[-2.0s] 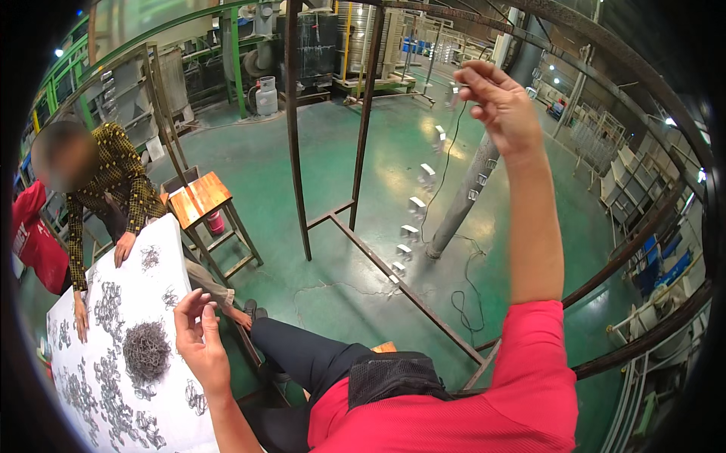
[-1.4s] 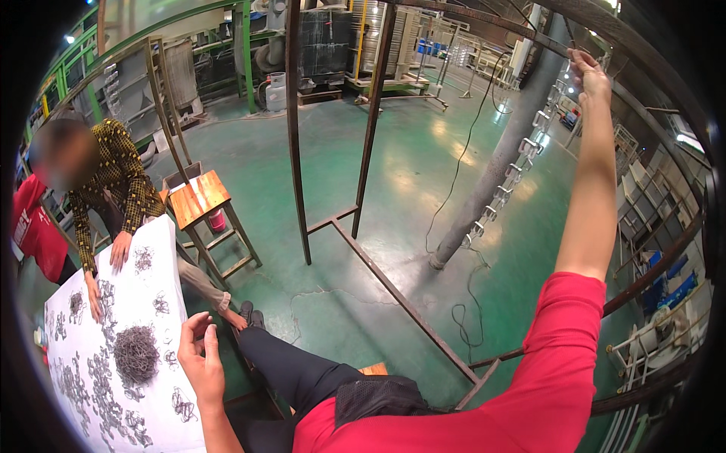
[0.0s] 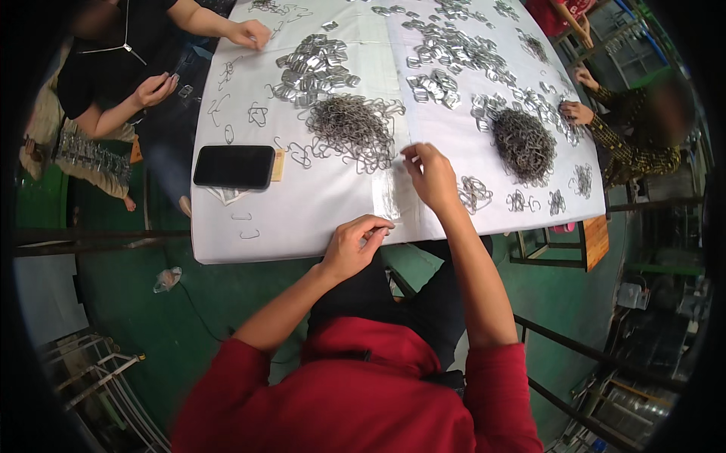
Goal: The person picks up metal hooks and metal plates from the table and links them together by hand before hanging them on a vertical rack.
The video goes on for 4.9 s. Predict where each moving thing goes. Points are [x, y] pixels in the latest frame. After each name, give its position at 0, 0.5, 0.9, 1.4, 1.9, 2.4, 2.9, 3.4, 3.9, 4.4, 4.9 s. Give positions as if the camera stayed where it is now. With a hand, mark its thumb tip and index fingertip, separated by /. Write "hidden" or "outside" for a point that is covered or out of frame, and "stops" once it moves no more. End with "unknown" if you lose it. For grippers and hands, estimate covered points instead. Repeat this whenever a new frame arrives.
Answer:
chain of linked metal plates and hooks: hidden hidden hidden hidden hidden hidden hidden hidden [446, 160] [452, 167] [421, 158]
metal wire hook: hidden hidden [397, 152] [397, 152] [391, 151] [424, 147] [466, 172] [477, 184] [462, 156] [476, 148] [419, 161]
left hand: [382, 230]/[389, 225] [387, 192]/[394, 182] [351, 167]/[357, 158] [354, 179]/[365, 167] [353, 164]/[358, 149] [436, 89]/[437, 75] [454, 146]/[454, 120] [435, 143]/[439, 128] [437, 165]/[433, 159] [436, 178]/[436, 171] [412, 148]/[412, 146]
right hand: [409, 163]/[407, 154] [429, 132]/[418, 124] [423, 170]/[420, 162] [521, 196]/[521, 193] [402, 154]/[402, 150] [429, 150]/[427, 153] [469, 179]/[465, 176] [480, 189]/[475, 186] [463, 163]/[458, 161] [475, 155]/[468, 156] [421, 169]/[422, 168]

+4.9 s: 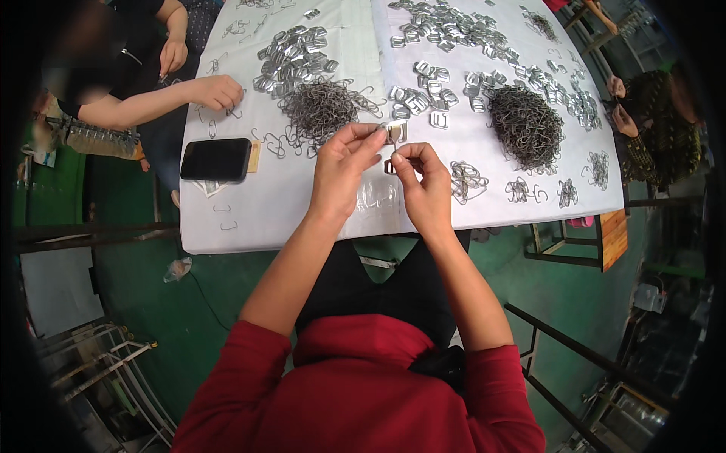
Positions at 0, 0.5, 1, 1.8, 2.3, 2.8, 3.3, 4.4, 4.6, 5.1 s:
chain of linked metal plates and hooks: [395, 145] [296, 114] [305, 128] [348, 132] [386, 147] [443, 156] [463, 164] [443, 138] [426, 114] [306, 74]
left hand: [381, 134]/[383, 133] [284, 119]/[281, 112] [292, 133]/[291, 125] [341, 136]/[335, 130] [344, 106]/[339, 90] [191, 58]/[199, 50] [197, 86]/[205, 87] [437, 92]/[438, 95] [426, 89]/[428, 85] [284, 70]/[293, 63]
right hand: [396, 158]/[398, 157] [381, 123]/[386, 122] [372, 123]/[373, 118] [365, 119]/[367, 116] [405, 135]/[409, 127] [457, 156]/[463, 149] [478, 164]/[483, 155] [454, 137]/[456, 131] [427, 123]/[430, 118] [373, 106]/[378, 92]

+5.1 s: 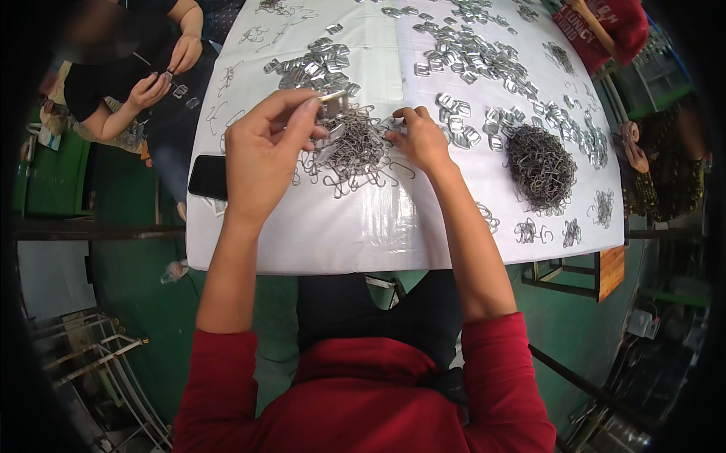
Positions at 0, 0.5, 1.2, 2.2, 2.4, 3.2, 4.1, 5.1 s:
chain of linked metal plates and hooks: [334, 111] [307, 145] [329, 175] [385, 193] [422, 198] [470, 192] [399, 139] [471, 141]
left hand: [311, 106]/[319, 96] [277, 138]/[290, 127] [304, 172]/[312, 159] [371, 197]/[368, 169] [416, 200]/[417, 176] [446, 126]/[444, 123] [385, 103]/[383, 93] [420, 129]/[419, 119]
right hand: [391, 136]/[397, 121] [383, 117]/[387, 118] [403, 173]/[404, 171] [408, 184]/[406, 180] [444, 179]/[443, 170] [493, 177]/[496, 168] [403, 210]/[408, 203] [533, 94]/[529, 80]

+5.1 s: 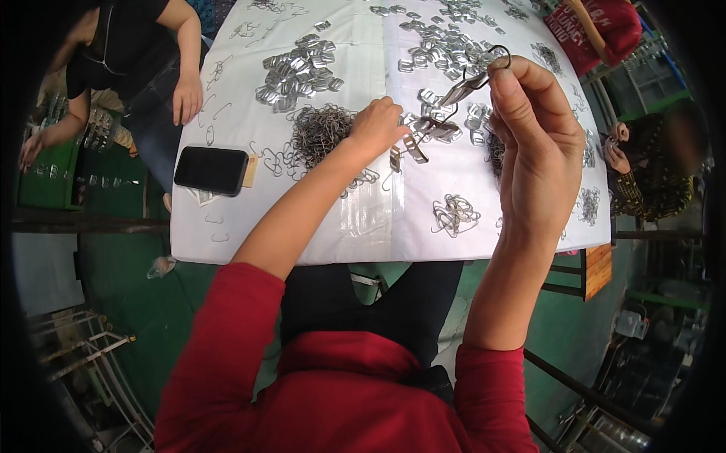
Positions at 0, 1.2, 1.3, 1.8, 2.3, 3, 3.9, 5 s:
chain of linked metal plates and hooks: [437, 122] [378, 89] [372, 84] [379, 82] [431, 95] [495, 316] [403, 288] [387, 292]
left hand: [400, 123]/[401, 113] [367, 20]/[382, 9] [371, 8]/outside [374, 24]/[378, 16] [442, 49]/[440, 39] [428, 135]/[432, 123] [388, 298]/[400, 283] [380, 298]/[388, 286]
right hand: [498, 74]/[495, 63] [426, 133]/[423, 130] [408, 162]/[403, 160] [438, 110]/[433, 100] [492, 14]/[487, 13] [555, 322]/[561, 306] [397, 300]/[409, 290] [378, 163]/[386, 159]

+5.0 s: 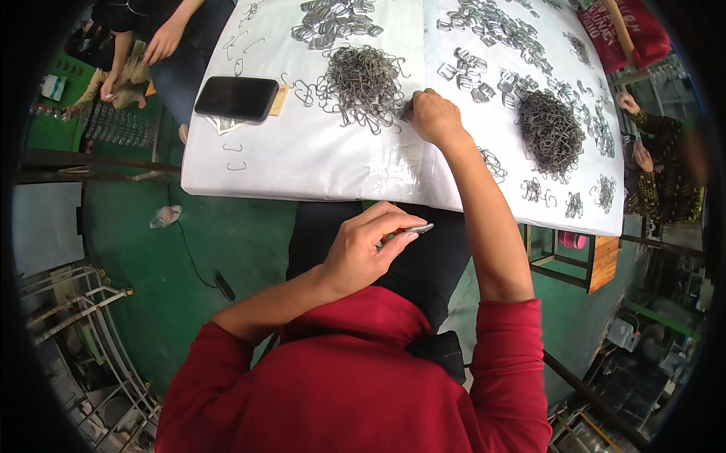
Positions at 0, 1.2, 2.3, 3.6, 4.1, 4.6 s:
chain of linked metal plates and hooks: [417, 229] [433, 231] [434, 222] [417, 212] [425, 213] [441, 209]
left hand: [409, 235]/[420, 221] [423, 237]/[436, 220] [400, 67]/[411, 57] [404, 215]/[410, 204] [408, 217]/[413, 207] [459, 84]/[456, 72]
right hand: [411, 111]/[419, 108] [442, 234]/[446, 228] [435, 228]/[441, 222] [437, 143]/[445, 140] [438, 207]/[439, 204] [449, 218]/[455, 215]

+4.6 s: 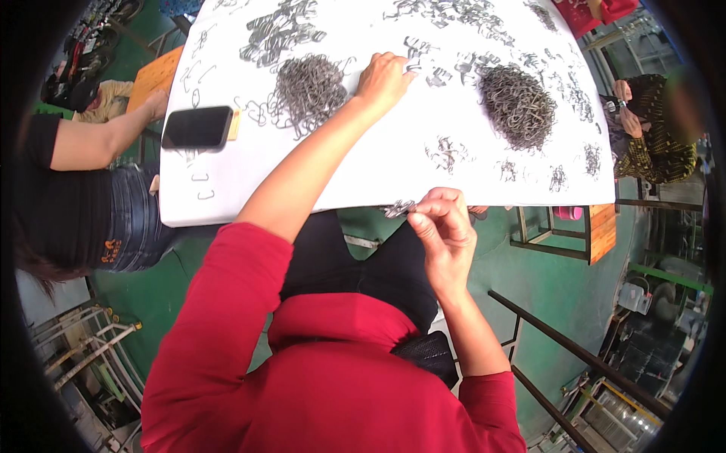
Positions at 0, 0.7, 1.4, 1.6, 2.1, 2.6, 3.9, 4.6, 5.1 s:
chain of linked metal plates and hooks: [398, 208] [384, 218] [377, 224] [375, 228] [372, 225] [386, 217] [396, 215] [379, 223] [372, 221]
left hand: [413, 74]/[409, 62] [387, 187]/[398, 168] [372, 222]/[388, 210] [371, 229]/[384, 217] [367, 231]/[379, 217] [378, 226]/[386, 200] [386, 194]/[389, 185] [362, 228]/[367, 219] [358, 227]/[361, 216]
right hand: [408, 217]/[414, 212] [397, 215]/[405, 207] [360, 130]/[363, 129] [348, 133]/[355, 127] [388, 144]/[388, 145] [395, 225]/[397, 219] [398, 225]/[401, 218] [381, 148]/[382, 142] [375, 121]/[372, 125]

